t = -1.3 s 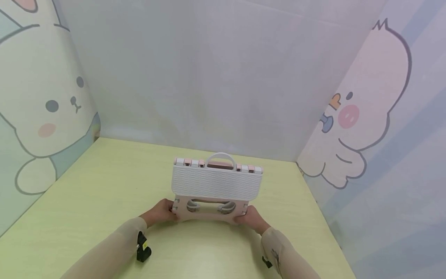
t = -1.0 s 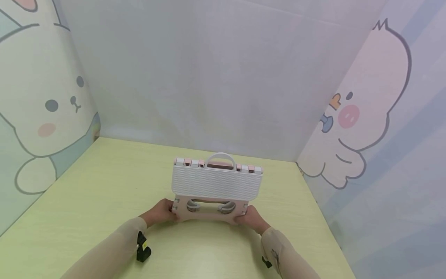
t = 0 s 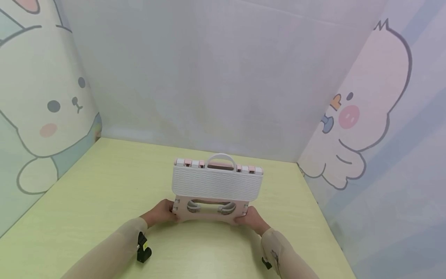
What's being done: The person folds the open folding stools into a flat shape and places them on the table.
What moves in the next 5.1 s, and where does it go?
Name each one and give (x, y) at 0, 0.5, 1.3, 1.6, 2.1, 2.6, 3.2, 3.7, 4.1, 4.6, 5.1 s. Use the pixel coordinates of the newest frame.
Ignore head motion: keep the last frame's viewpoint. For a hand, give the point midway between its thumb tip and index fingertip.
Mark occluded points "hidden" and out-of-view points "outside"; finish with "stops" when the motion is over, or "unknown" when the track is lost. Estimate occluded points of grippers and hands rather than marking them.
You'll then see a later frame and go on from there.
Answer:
left hand: (177, 221) (178, 221) (177, 222) (177, 221) (178, 222) (177, 221) (178, 220) (177, 221) (177, 220) (177, 217) (169, 212)
right hand: (234, 220) (235, 220) (235, 221) (235, 221) (235, 220) (235, 220) (238, 223) (239, 224) (239, 224) (246, 216) (241, 218)

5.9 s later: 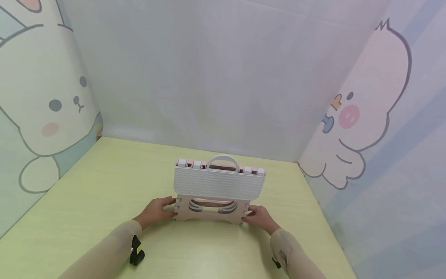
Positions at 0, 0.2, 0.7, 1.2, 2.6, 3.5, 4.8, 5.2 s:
left hand: (175, 210) (174, 210) (176, 209) (176, 209) (175, 209) (175, 210) (178, 203) (178, 201)
right hand: (242, 218) (242, 218) (241, 217) (241, 216) (241, 216) (241, 215) (241, 208) (242, 206)

